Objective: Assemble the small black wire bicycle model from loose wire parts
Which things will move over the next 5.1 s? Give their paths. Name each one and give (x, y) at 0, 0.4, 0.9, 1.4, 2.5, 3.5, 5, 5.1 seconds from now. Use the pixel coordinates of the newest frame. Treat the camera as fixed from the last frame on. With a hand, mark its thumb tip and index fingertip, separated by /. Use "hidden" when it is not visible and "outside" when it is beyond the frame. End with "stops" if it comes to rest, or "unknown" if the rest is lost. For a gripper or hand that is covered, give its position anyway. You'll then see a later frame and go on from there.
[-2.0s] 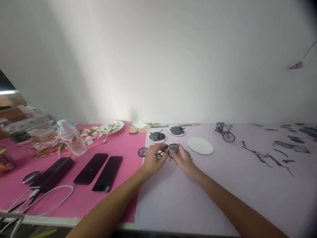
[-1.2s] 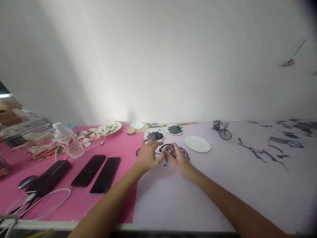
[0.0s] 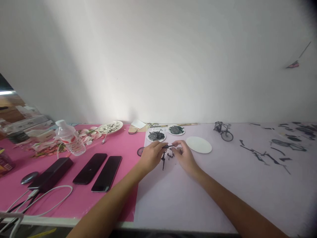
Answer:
partly assembled black wire bicycle frame with wheel: (165, 150) (163, 146) (161, 144) (161, 144) (162, 146) (163, 146) (165, 150) (166, 150)
left hand: (165, 149)/(168, 144) (162, 145)/(164, 140) (160, 144)/(161, 140) (160, 144)/(161, 139) (162, 146)/(163, 141) (162, 146)/(163, 142) (164, 149)/(166, 144) (165, 149)/(166, 144)
right hand: (173, 147)/(173, 145) (176, 146)/(177, 141) (172, 153)/(170, 152) (171, 155)/(171, 158) (170, 156)/(167, 155) (175, 154)/(174, 158) (175, 154)/(176, 156) (176, 154)/(176, 156)

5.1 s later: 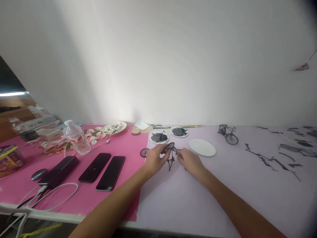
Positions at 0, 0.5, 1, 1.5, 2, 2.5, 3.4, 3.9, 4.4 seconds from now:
left hand: (168, 151)/(170, 145) (171, 153)/(173, 147) (170, 154)/(172, 148) (172, 155)/(173, 151) (173, 154)/(173, 152) stops
right hand: (179, 156)/(179, 158) (180, 154)/(180, 158) (180, 148)/(179, 151) (178, 151)/(177, 155) (176, 151)/(176, 154) (175, 151)/(174, 152) (173, 153)/(172, 152) stops

